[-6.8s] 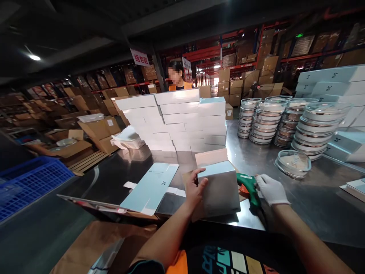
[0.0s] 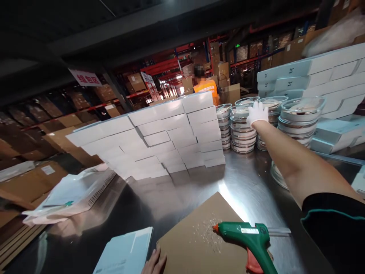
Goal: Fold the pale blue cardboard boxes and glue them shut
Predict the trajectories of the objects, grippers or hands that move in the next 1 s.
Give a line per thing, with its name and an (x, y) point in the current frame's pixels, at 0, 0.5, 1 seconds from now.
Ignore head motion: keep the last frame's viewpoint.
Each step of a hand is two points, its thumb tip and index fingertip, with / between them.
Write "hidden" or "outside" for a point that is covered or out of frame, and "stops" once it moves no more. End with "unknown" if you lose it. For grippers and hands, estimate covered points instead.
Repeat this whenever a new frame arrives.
pale blue cardboard box: (125, 253) (125, 253) outside
tall stack of round clear containers: (244, 129) (255, 139) (284, 157)
right hand: (247, 114)/(246, 107) (249, 121)/(247, 122) (278, 167)/(269, 156)

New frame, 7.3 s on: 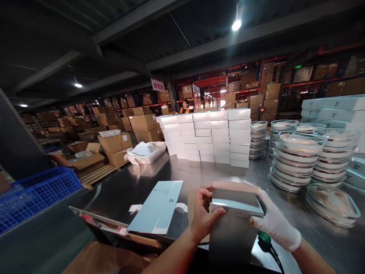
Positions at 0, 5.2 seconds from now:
pale blue cardboard box: (234, 221) (225, 212)
left hand: (224, 209)/(218, 196) (215, 213)/(213, 204)
right hand: (246, 211)/(242, 189) (236, 203)/(230, 192)

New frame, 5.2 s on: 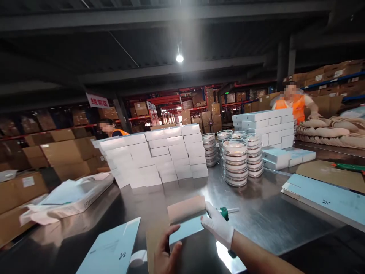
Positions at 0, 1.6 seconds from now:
pale blue cardboard box: (188, 230) (118, 202)
left hand: (178, 237)/(177, 227) (96, 205)/(93, 209)
right hand: (196, 215)/(191, 206) (191, 246)/(184, 239)

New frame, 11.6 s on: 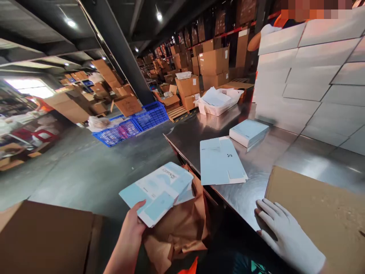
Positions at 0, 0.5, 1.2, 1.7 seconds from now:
banded bundle of flat pale blue boxes: hidden (183, 135) (188, 140) (188, 140)
right hand: (260, 225)/(255, 211) (247, 195)/(244, 181) (244, 198)/(240, 183) (267, 244)/(252, 212)

